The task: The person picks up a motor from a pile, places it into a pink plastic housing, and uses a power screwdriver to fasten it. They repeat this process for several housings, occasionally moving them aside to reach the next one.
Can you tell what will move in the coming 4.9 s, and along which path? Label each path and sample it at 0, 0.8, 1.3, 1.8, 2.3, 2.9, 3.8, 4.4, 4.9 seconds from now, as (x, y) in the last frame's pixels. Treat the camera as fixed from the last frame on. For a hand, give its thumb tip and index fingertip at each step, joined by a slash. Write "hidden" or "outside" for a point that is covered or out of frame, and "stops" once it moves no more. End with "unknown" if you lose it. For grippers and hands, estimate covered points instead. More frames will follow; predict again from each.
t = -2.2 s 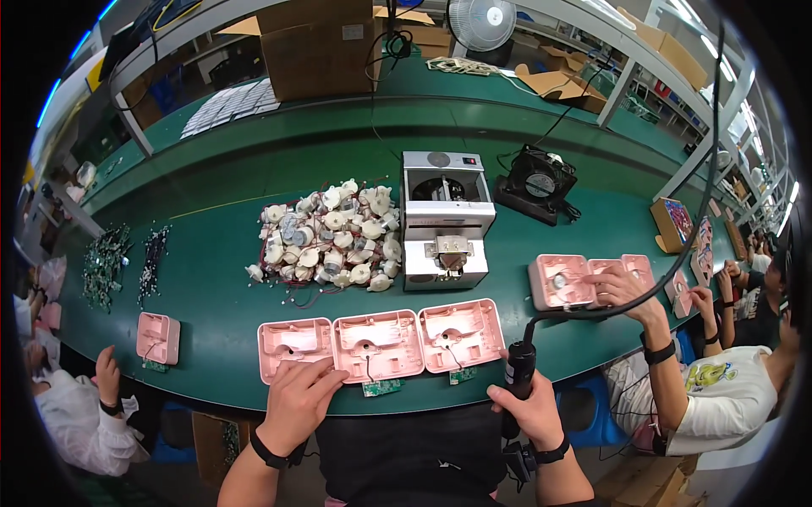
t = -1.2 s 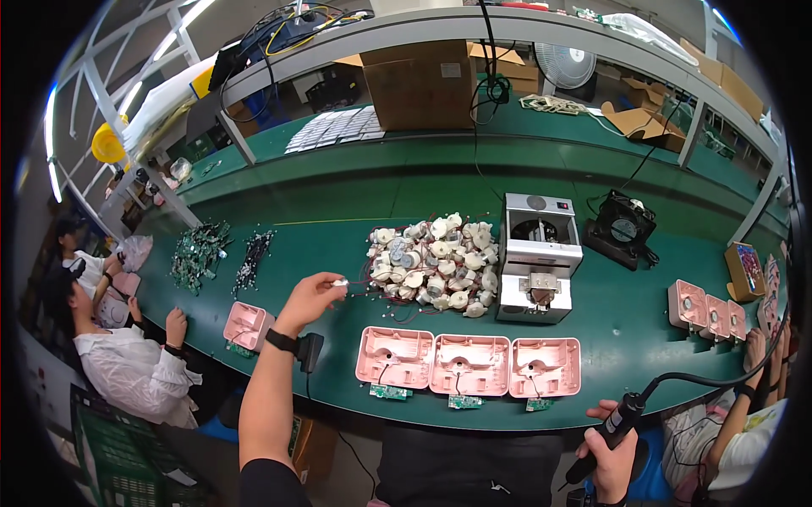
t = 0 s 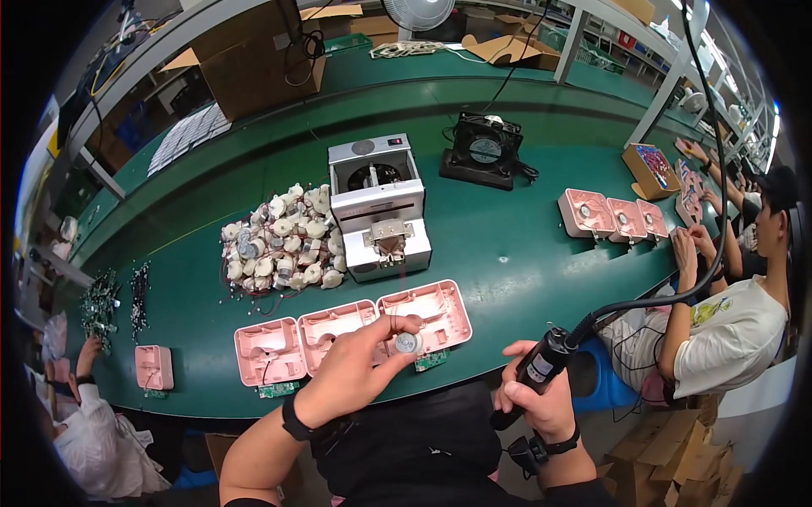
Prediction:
black power screwdriver: (534, 371) (528, 366) (552, 242) (513, 160) (411, 141) (488, 271) (475, 210) (463, 234) (445, 291)
small white and silver motor: (405, 343) (406, 331) (410, 322) (422, 319) (412, 323) (410, 322) stops
left hand: (413, 363)/(413, 339) (411, 343)/(405, 321) (406, 341)/(399, 309) (411, 359)/(418, 327) (403, 358)/(417, 329) stops
right hand: (506, 388)/(509, 351) (499, 384)/(503, 350) (492, 250)/(509, 218) (453, 150)/(464, 161) (372, 130)/(385, 155) (445, 273)/(461, 247) (420, 198)/(432, 184) (421, 223)/(433, 204) (400, 301)/(420, 262)

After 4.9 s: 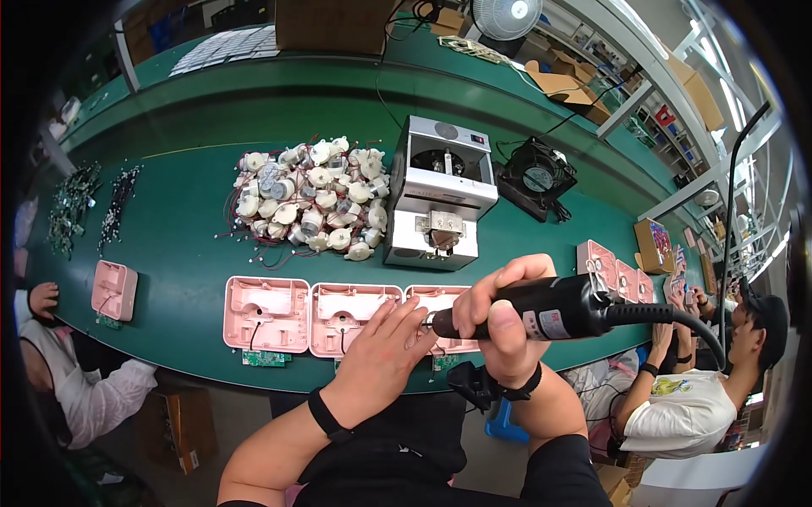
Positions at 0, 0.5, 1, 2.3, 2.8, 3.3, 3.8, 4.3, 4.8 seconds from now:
black power screwdriver: (533, 311) (513, 310) (511, 309) (608, 384) (627, 407) (585, 393) (495, 398) (524, 338) (532, 349)
small white and silver motor: hidden (248, 205) (248, 205) (248, 205) (197, 209) (201, 320) (394, 397) (377, 398) (341, 438)
left hand: (413, 354)/(431, 333) (418, 354)/(430, 337) (417, 353)/(432, 335) (243, 225)/(240, 199) (199, 210)/(201, 206) (207, 323)/(224, 294) (407, 405)/(425, 376) (397, 405)/(411, 376) (369, 444)/(379, 413)
right hand: (492, 309)/(506, 274) (461, 310)/(483, 278) (464, 307)/(484, 279) (611, 376)/(610, 350) (621, 415)/(617, 370) (572, 406)/(564, 362) (453, 437)/(445, 380) (485, 399)/(460, 354) (482, 400)/(466, 347)

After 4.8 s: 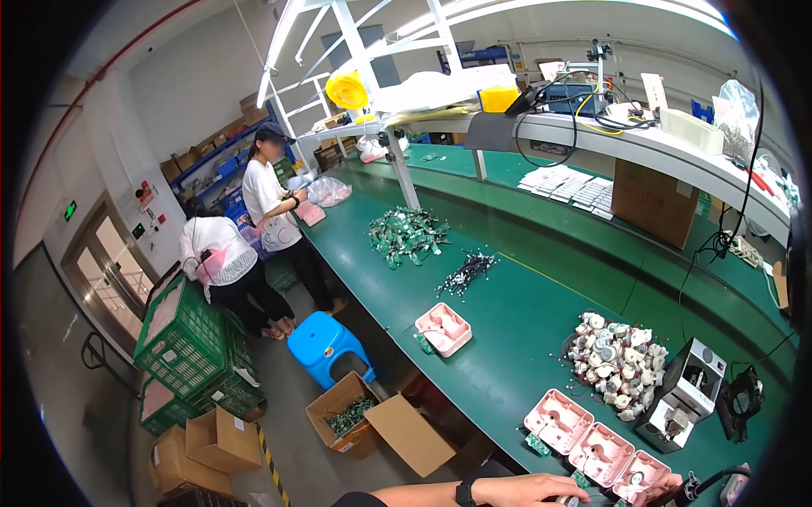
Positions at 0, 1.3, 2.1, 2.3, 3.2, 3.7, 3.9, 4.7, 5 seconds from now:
black power screwdriver: (676, 497) outside (702, 500) (678, 469) (634, 455) (701, 471) (665, 502) (742, 424) (729, 401)
small white and silver motor: (568, 502) (563, 474) (598, 449) (597, 452) (593, 458) (594, 450) (599, 454) (616, 460) (616, 460)
left hand: outside/(583, 505) (557, 481)/(567, 468) (581, 459)/(595, 445) (584, 461)/(598, 445) (580, 463)/(594, 451) (580, 459)/(591, 445) (584, 462)/(595, 447) (586, 474)/(602, 445) (576, 487)/(597, 455)
right hand: outside/(651, 487) outside/(640, 495) (689, 504)/(696, 483) (665, 465)/(677, 449) (603, 445)/(622, 436) (685, 467)/(690, 473) (653, 500)/(659, 504) (742, 402)/(743, 401) (725, 384)/(727, 383)

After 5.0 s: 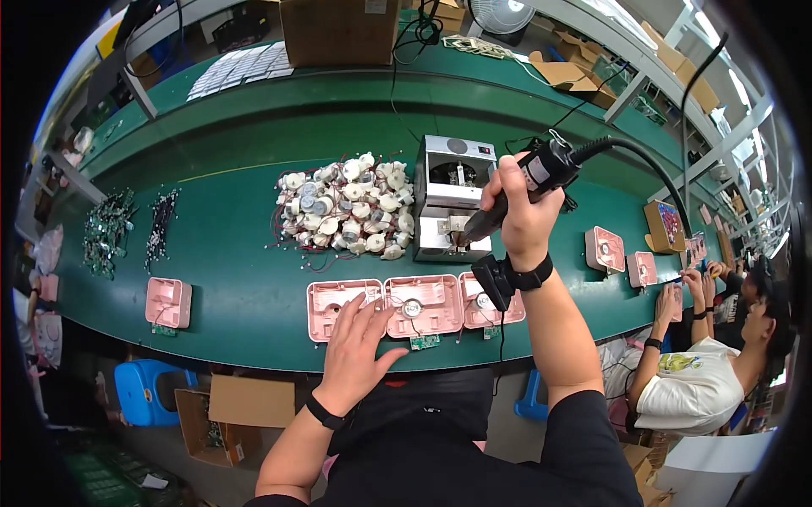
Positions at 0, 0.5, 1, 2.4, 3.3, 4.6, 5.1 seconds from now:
black power screwdriver: (527, 184) (464, 296) (445, 287) (586, 323) (585, 352) (564, 370) (574, 370)
small white and silver motor: hidden hidden hidden hidden (224, 175) (248, 319) (322, 318)
left hand: (400, 351)/(390, 311) (413, 354)/(411, 312) (409, 345)/(410, 315) (285, 268)/(276, 251) (218, 181)/(225, 163) (236, 335)/(246, 309) (324, 336)/(320, 316)
right hand: (505, 166)/(508, 164) (438, 298)/(449, 260) (405, 291)/(424, 262) (595, 313)/(586, 293) (594, 352)/(581, 327) (580, 364)/(563, 336) (580, 381)/(567, 344)

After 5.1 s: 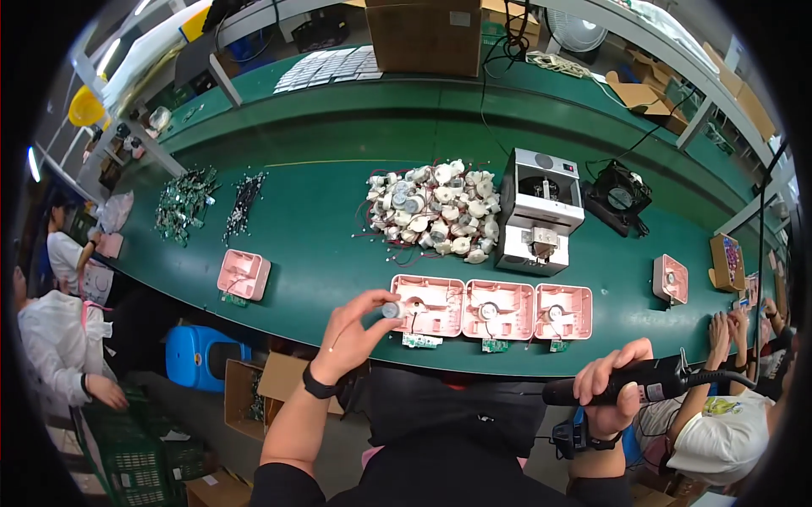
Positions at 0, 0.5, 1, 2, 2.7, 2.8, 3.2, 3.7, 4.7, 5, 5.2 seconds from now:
black power screwdriver: (624, 383) (595, 353) (459, 284) (539, 251) (604, 254) (574, 283) (462, 289) (442, 280) (491, 282) (489, 283) (505, 297)
small white and silver motor: (392, 309) (407, 310) (406, 306) (406, 309) (438, 311) (436, 311) (427, 311) (421, 307) (435, 311) stops
left hand: (391, 326)/(390, 307) (409, 321)/(408, 301) (411, 318)/(411, 296) (405, 318)/(406, 298) (440, 325)/(427, 285) (444, 321)/(426, 276) (444, 321)/(429, 277) (442, 312)/(428, 274) (421, 333)/(405, 299) (420, 340)/(400, 302) (421, 345)/(398, 297)
right hand: (629, 392)/(621, 358) (600, 363)/(593, 325) (424, 289)/(445, 261) (503, 240)/(512, 238) (588, 229)/(589, 220) (559, 270)/(563, 248) (423, 297)/(442, 266) (404, 289)/(416, 261) (465, 279)/(471, 251) (455, 283)/(470, 256) (493, 302)/(500, 267)

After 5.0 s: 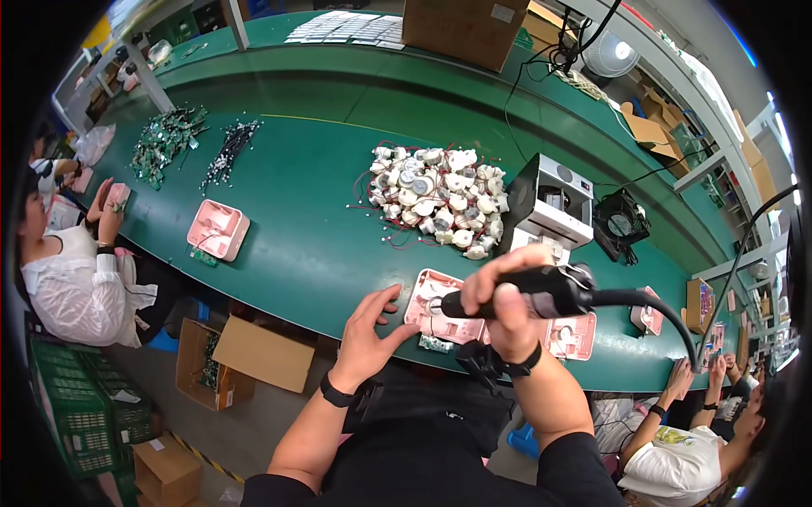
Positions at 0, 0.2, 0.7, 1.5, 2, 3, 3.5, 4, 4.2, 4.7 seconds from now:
black power screwdriver: (527, 294) (547, 313) (496, 323) (560, 379) (556, 437) (462, 295) (458, 304) (495, 348) (389, 347) (379, 280)
left hand: (415, 333)/(400, 289) (414, 338)/(399, 284) (423, 348)/(419, 282) (415, 335)/(437, 341) (423, 336)/(441, 348) (465, 381)/(449, 330) (448, 377)/(450, 340) (428, 419)/(433, 367) (406, 419)/(409, 384) (403, 333)/(400, 316)
right hand: (496, 289)/(507, 261) (541, 317)/(540, 280) (478, 365)/(493, 310) (594, 439)/(585, 358) outside/(589, 442) (446, 308)/(473, 269) (425, 312)/(455, 278) (459, 346)/(474, 322) (400, 376)/(425, 341) (539, 339)/(549, 340)

